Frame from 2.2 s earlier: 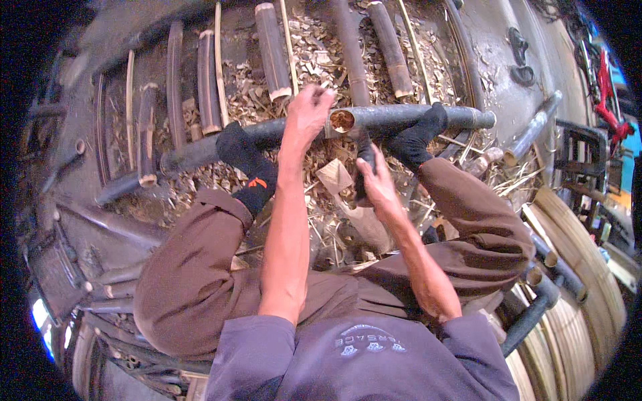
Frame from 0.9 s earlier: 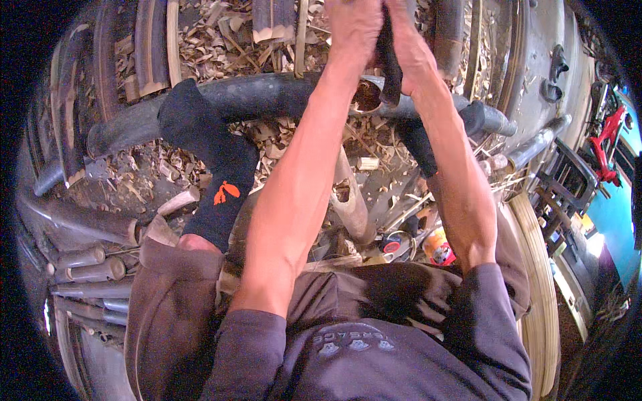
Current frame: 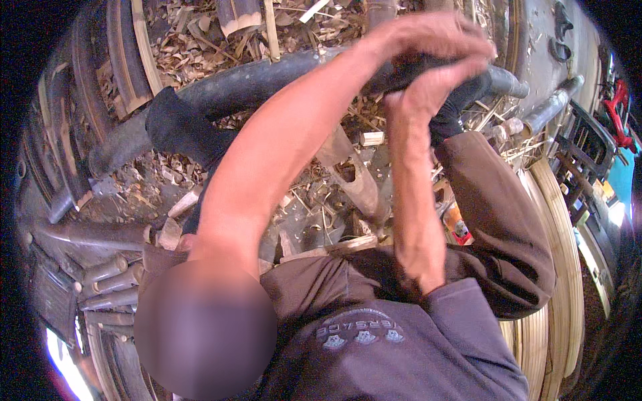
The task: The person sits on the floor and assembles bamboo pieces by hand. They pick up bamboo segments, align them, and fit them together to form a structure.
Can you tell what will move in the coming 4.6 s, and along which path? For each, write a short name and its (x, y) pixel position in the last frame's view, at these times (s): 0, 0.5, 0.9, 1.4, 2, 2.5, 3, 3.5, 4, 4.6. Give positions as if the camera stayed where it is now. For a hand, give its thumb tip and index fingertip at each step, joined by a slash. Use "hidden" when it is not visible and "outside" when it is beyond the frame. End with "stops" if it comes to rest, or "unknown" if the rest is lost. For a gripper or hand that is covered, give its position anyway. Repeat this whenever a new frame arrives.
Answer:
dark-handled knife: (403, 73) (351, 29) (292, 77) (385, 45) (353, 31) (364, 41) (420, 103) (377, 87) (383, 71) (325, 80)
left hand: (493, 59)/(484, 59) outside (229, 43)/(244, 33) outside outside (279, 49)/(283, 52) (432, 112)/(404, 97) (394, 94)/(378, 94) (389, 51)/(392, 61) (358, 86)/(314, 96)
right hand: (488, 66)/(459, 34) outside (252, 52)/(243, 40) outside outside outside (391, 144)/(430, 104) (359, 120)/(384, 84) (391, 97)/(379, 60) (325, 123)/(332, 76)

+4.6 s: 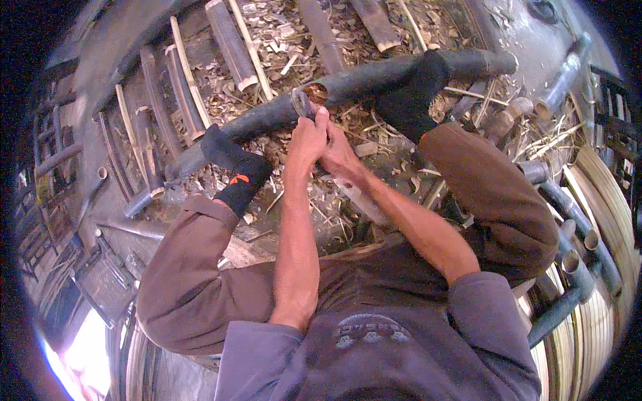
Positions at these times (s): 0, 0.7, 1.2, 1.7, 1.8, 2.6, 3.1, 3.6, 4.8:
dark-handled knife: (304, 108) (311, 143) (304, 175) (311, 191) stops
short thick bamboo segment: (232, 45) (228, 39) (225, 31) (255, 25) (258, 43) (242, 68) (292, 52) (296, 54) (316, 45)
curved wooden mallet: (508, 118) (508, 118) (508, 118) (508, 118) (508, 118) (562, 152) hidden (311, 6) outside
left hand: (325, 106)/(309, 124) (258, 69)/(235, 72) (235, 46)/(249, 44) (277, 22)/(230, 21) (290, 38)/(239, 31) (212, 54)/(215, 46) (327, 55)/(284, 27) (337, 66)/(304, 27) (342, 72)/(315, 34)
right hand: (304, 136)/(310, 105) (308, 148)/(322, 113) (316, 193)/(313, 162) (568, 175)/(569, 165) (536, 163)/(537, 159) (552, 169)/(552, 164) unknown

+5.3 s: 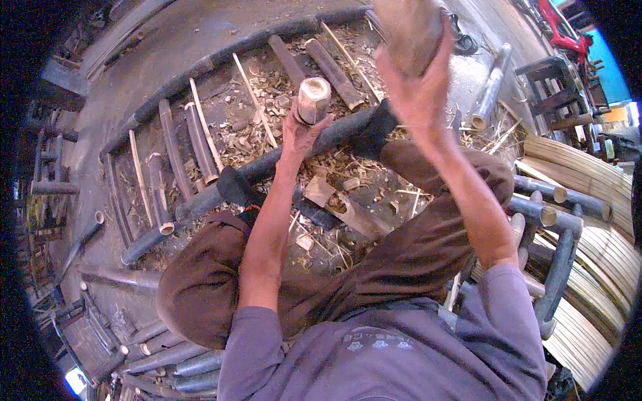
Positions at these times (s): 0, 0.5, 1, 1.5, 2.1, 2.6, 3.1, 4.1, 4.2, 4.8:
dark-handled knife: (315, 214) (315, 214) (315, 214) (315, 214) (315, 214) (304, 212) (283, 170) (316, 200) stops
short thick bamboo segment: (313, 104) (307, 107) (302, 116) (289, 119) (316, 113) (316, 113) (316, 113) (311, 110) (316, 101) hidden
curved wooden mallet: (409, 30) (318, 81) (398, 64) (417, 116) stops
pale notched bamboo offcut: (346, 209) (346, 209) (346, 209) (346, 209) (357, 199) (362, 186) stops
left hand: (331, 118)/(312, 99) (329, 120)/(311, 102) (311, 112)/(299, 94) (292, 94)/(298, 91) (263, 156)/(268, 158) (275, 186)/(284, 189) (286, 159)/(302, 164) (272, 60)/(288, 51) (287, 57)/(310, 54) (287, 62)/(306, 73)
right hand: (366, 83)/(388, 30) (364, 120)/(369, 66) (397, 102)/(419, 87) (393, 122)/(401, 118) (351, 187)/(346, 161) (322, 227)/(323, 201) (292, 187)/(300, 169) (343, 57)/(315, 68) (332, 56)/(306, 69) (295, 73)/(284, 79)

